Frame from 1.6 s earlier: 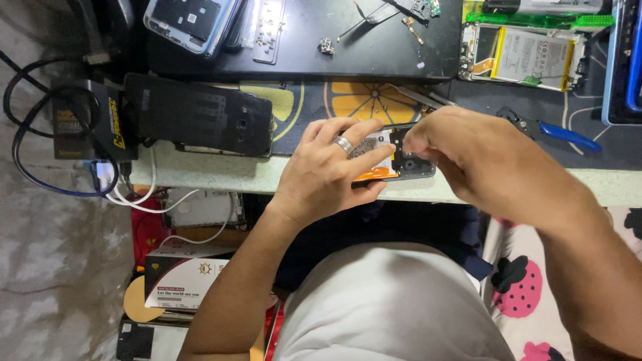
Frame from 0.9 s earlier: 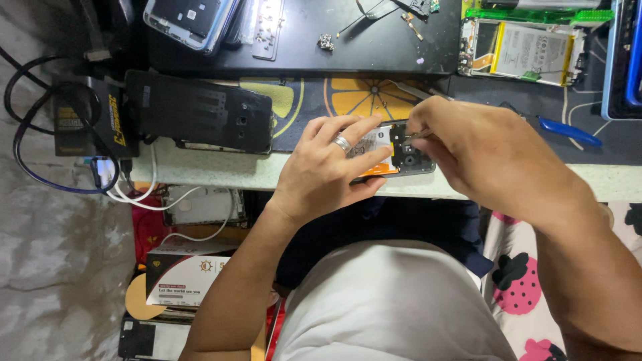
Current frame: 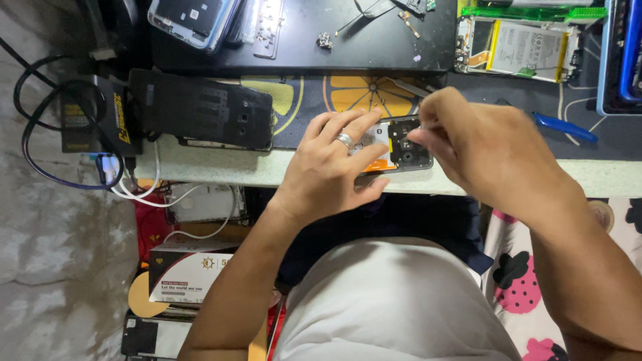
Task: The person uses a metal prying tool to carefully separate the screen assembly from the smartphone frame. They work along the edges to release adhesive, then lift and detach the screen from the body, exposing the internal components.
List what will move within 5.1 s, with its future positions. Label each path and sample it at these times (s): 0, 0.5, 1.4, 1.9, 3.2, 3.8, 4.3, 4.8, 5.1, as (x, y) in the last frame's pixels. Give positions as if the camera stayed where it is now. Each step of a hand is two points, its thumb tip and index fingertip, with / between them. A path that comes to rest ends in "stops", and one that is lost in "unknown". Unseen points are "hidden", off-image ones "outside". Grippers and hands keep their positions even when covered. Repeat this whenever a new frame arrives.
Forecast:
thin metal screwdriver with red cap: (429, 125) (436, 138) (446, 158) (442, 155) hidden hidden hidden (416, 158) (414, 158)
left hand: (380, 176)/(381, 149) (394, 146)/(392, 141) (373, 104)/(370, 102) (386, 136)/(387, 130) (408, 166)/(399, 157) (408, 163)/(394, 152) (413, 169)/(410, 148) (414, 165)/(399, 151) (416, 165)/(407, 154)
right hand: (413, 142)/(428, 116) (426, 148)/(435, 126) (431, 167)/(445, 146) (423, 162)/(441, 142) (403, 163)/(416, 154) (414, 161)/(418, 152) (413, 168)/(415, 149) (427, 169)/(420, 151) (419, 165)/(425, 149)

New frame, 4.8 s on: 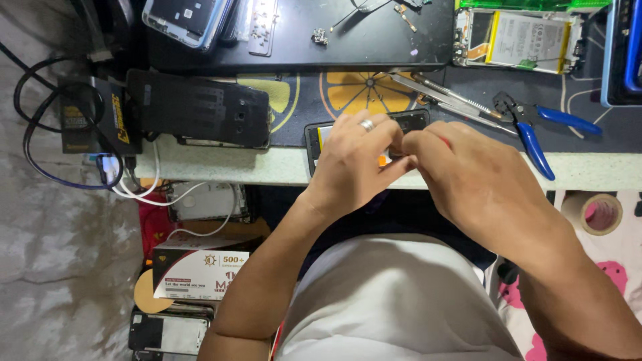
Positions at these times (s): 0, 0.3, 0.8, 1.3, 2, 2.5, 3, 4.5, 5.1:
thin metal screwdriver with red cap: (411, 155) (409, 155) (413, 154) (425, 153) (448, 156) (441, 163) (428, 163) (424, 161) hidden
left hand: (411, 162)/(395, 148) (412, 162)/(403, 152) (397, 171)/(391, 150) (397, 171)/(390, 152) (373, 113)/(368, 112) (383, 125)/(380, 122) (392, 173)/(388, 150) (399, 173)/(405, 141) (404, 168)/(403, 163)
right hand: (423, 167)/(415, 149) (414, 163)/(420, 146) (416, 159)/(424, 148) (421, 162)/(422, 143) (445, 163)/(463, 149) (433, 167)/(446, 158) (431, 170)/(436, 158) (417, 168)/(434, 158) (426, 187)/(414, 169)

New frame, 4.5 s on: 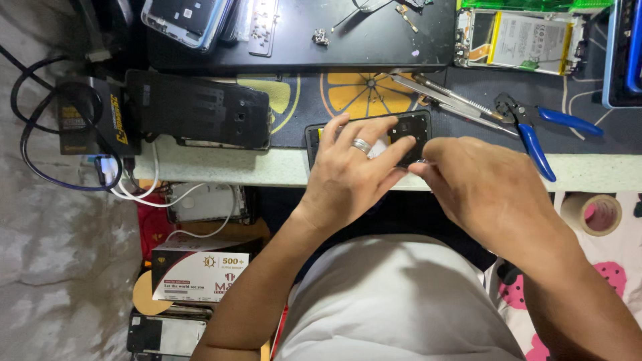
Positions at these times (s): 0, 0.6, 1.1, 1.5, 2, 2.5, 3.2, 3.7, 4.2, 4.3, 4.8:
thin metal screwdriver with red cap: (425, 161) hidden hidden hidden (431, 167) (444, 166) (467, 162) (459, 162) (457, 163) (454, 161) (437, 164)
left hand: (401, 174)/(406, 141) (406, 169)/(404, 164) (404, 168)/(405, 163) (405, 169)/(404, 162) (405, 174)/(401, 162) (403, 168)/(399, 162) (374, 92)/(371, 77) (405, 179)/(412, 158) (398, 169)/(409, 156) stops
right hand: (418, 169)/(436, 159) (428, 188)/(415, 170) (426, 180)/(423, 166) (429, 183)/(422, 163) (430, 176)/(431, 157) (436, 174)/(446, 152) (449, 167)/(465, 153) (446, 170)/(459, 151) (445, 169)/(458, 155) (444, 170)/(466, 154) (436, 166)/(448, 156)

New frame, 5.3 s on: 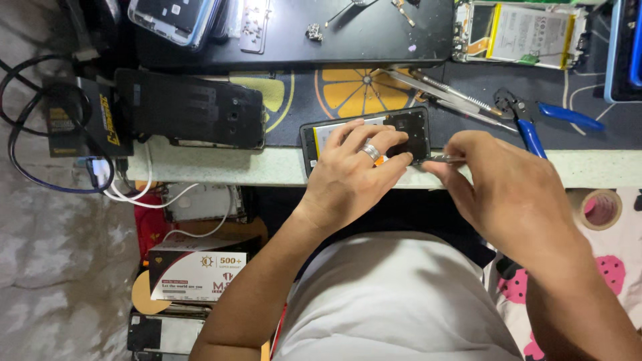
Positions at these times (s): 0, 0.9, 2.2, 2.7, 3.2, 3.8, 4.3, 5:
thin metal screwdriver with red cap: (449, 159) (452, 155) (460, 155) (465, 162) (477, 156) (443, 152) (450, 151) (451, 152)
left hand: (398, 167)/(407, 155) (403, 168)/(408, 155) (406, 172)/(407, 158) (409, 159)/(407, 151) (373, 93)/(370, 90) (401, 160)/(402, 151) (406, 169)/(400, 157) (407, 166)/(399, 155)
right hand: (432, 168)/(459, 148) (437, 158)/(463, 142) (446, 166)/(459, 142) (449, 164)/(482, 152) (465, 157)/(493, 144) (442, 159)/(455, 155) (451, 161)/(464, 150) (455, 162)/(469, 159)

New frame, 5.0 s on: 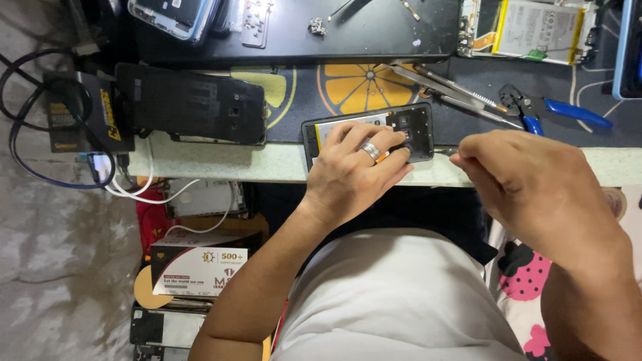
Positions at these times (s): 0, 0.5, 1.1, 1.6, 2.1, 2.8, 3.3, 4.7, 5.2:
thin metal screwdriver with red cap: (451, 153) (441, 152) hidden hidden (460, 147) (470, 150) (479, 141) hidden (440, 137)
left hand: (407, 167)/(399, 156) (407, 169)/(399, 158) (406, 166)/(398, 155) (407, 168)/(399, 159) (411, 167)/(400, 159) (405, 163)/(416, 149) (395, 134)/(392, 135) (413, 169)/(409, 150) (410, 169)/(407, 153)
right hand: (455, 164)/(470, 160) (453, 165)/(454, 154) (464, 157)/(494, 152) (449, 164)/(450, 149) (446, 155)/(459, 135) (455, 158)/(468, 135) (466, 146)/(483, 130) (445, 140)/(460, 138) (448, 149)/(449, 135)

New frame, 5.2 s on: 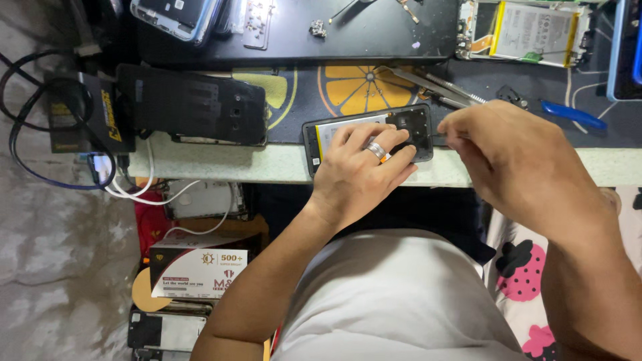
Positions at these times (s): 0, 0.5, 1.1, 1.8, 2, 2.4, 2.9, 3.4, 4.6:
thin metal screwdriver with red cap: (441, 135) (450, 132) (445, 140) (465, 133) (467, 133) (471, 132) (465, 134) (460, 129) (449, 119)
left hand: (411, 168)/(408, 152) (411, 169)/(409, 151) (411, 169)/(410, 151) (414, 170)/(411, 152) (409, 162)/(408, 154) (395, 143)/(398, 135) (367, 101)/(368, 91) (369, 98)/(365, 90) (413, 163)/(407, 143)
right hand: (449, 147)/(450, 133) (443, 135)/(455, 117) (446, 146)/(450, 128) (453, 147)/(461, 122) (450, 141)/(465, 114) (454, 140)/(483, 121) (446, 141)/(462, 119) (434, 134)/(462, 117) (432, 133)/(458, 108)

